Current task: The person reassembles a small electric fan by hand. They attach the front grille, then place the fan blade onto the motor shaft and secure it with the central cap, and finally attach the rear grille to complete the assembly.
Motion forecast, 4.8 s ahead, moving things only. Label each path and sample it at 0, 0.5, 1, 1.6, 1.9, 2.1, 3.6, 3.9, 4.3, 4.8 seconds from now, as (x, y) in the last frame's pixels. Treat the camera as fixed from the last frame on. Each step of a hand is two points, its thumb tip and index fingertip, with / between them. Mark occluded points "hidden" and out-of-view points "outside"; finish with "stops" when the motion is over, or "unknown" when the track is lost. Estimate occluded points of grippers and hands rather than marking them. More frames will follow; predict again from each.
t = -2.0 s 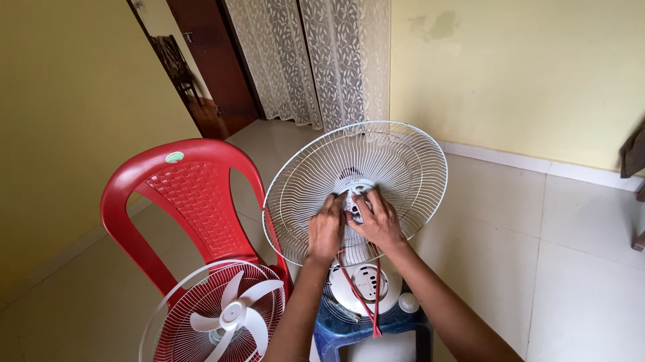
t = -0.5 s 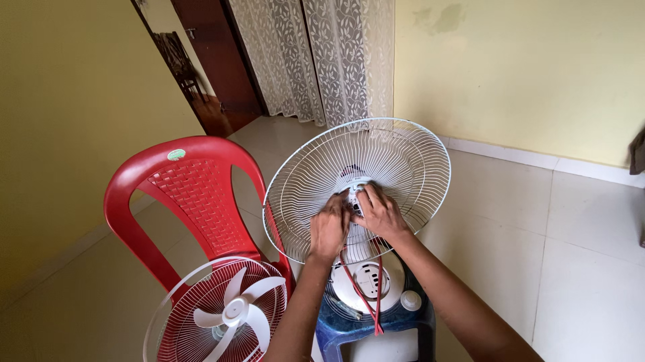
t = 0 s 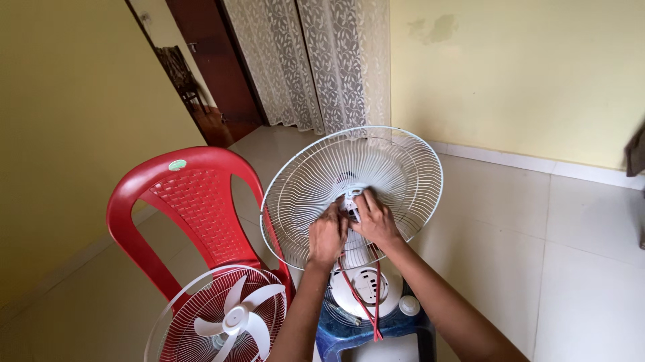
left hand: (341, 214)/(339, 196) (342, 216)/(340, 195) (266, 197)/(254, 165) (265, 209)/(274, 164) (264, 206)/(274, 161) (267, 200)/(262, 166) (333, 223)/(331, 206) (333, 222)/(331, 205) (342, 219)/(334, 205) (339, 220)/(333, 207)
right hand: (346, 215)/(358, 199) (352, 226)/(358, 201) (419, 159)/(428, 140) (432, 157)/(427, 144) (434, 160)/(428, 144) (431, 159)/(427, 144) (345, 213)/(354, 199) stops

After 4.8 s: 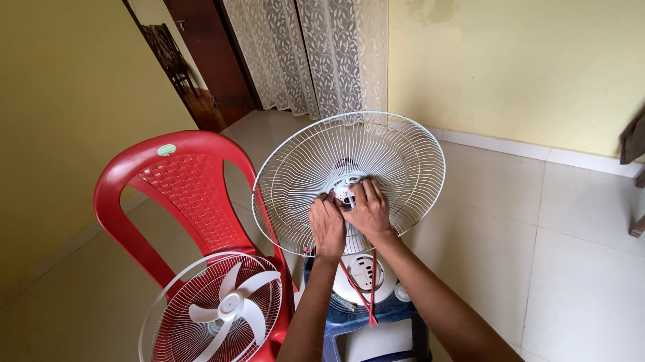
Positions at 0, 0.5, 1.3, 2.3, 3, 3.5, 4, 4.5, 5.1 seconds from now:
white five-blade fan propeller: (231, 306) (231, 306) (231, 306) (231, 306) (231, 306) (231, 306) (235, 306) (176, 285) (307, 226)
left hand: (335, 206)/(329, 193) (337, 215)/(327, 192) (267, 235)/(252, 210) (272, 251)/(255, 221) (312, 252)/(307, 218) (270, 281)/(260, 277) (230, 338)/(219, 330) (204, 314)/(180, 316) (310, 256)/(295, 248)
right hand: (338, 198)/(354, 190) (352, 215)/(359, 190) (444, 175)/(445, 164) (404, 202)/(418, 174) (395, 221)/(406, 192) (373, 241)/(372, 231) (373, 260)/(370, 248) (290, 290)/(270, 273) (292, 260)/(303, 209)

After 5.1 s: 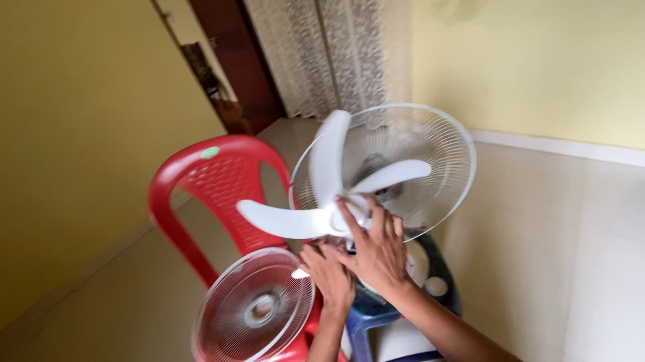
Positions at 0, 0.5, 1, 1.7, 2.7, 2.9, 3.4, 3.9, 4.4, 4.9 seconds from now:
pale blue wire fan grille: (384, 176) (377, 187) (379, 186) (381, 180) (378, 181) (379, 182) (383, 183) (382, 184) stops
white five-blade fan propeller: (345, 214) (421, 212) (414, 213) (438, 196) (404, 202) (397, 207) (395, 208) (388, 200) stops
left hand: (343, 248)/(328, 242) (296, 215)/(281, 183) (320, 190)/(303, 196) (350, 155)/(349, 130) (347, 156)/(349, 129) (335, 153)/(341, 130) (328, 155)/(335, 136) (360, 122)/(353, 125) (351, 118)/(343, 126) (350, 118)/(343, 129)
right hand: (331, 247)/(341, 198) (407, 229)/(433, 191) (407, 229)/(422, 199) (447, 221)/(460, 177) (417, 221)/(414, 184) (414, 223)/(404, 191) (396, 232)/(392, 193) (380, 221)/(386, 182) (366, 219)/(388, 182) (376, 200)/(398, 197)

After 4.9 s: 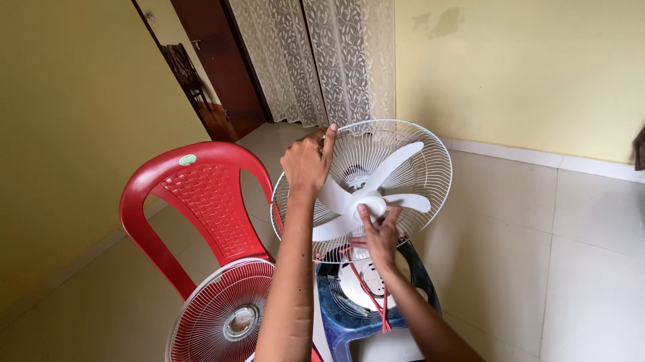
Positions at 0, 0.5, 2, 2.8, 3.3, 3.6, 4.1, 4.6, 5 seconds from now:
left hand: (333, 126)/(326, 136) (333, 128)/(326, 134) (351, 195)/(313, 129) (346, 212)/(324, 140) (347, 211)/(315, 170) (348, 206)/(327, 157) (332, 198)/(297, 180) (337, 201)/(301, 176) (337, 200)/(304, 179)
right hand: (359, 208)/(381, 205) (357, 229)/(358, 196) (360, 220)/(360, 194) (369, 218)/(369, 192) (370, 214)/(371, 190) stops

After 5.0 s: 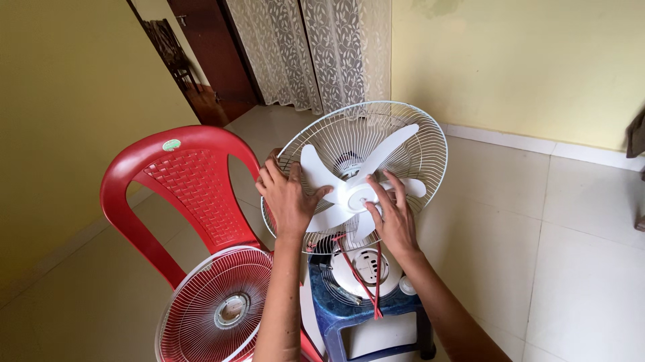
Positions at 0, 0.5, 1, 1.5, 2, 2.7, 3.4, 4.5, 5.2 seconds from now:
small round white blade cap: (406, 286) (406, 286) (408, 284) (393, 231) (376, 213) (362, 204) stops
right hand: (365, 204)/(370, 178) (367, 211)/(372, 186) (402, 276)/(405, 265) (389, 236)/(383, 226) (386, 222)/(385, 205) (365, 218)/(365, 202) (362, 215)/(369, 203) (357, 212)/(362, 201) (356, 212)/(367, 197)

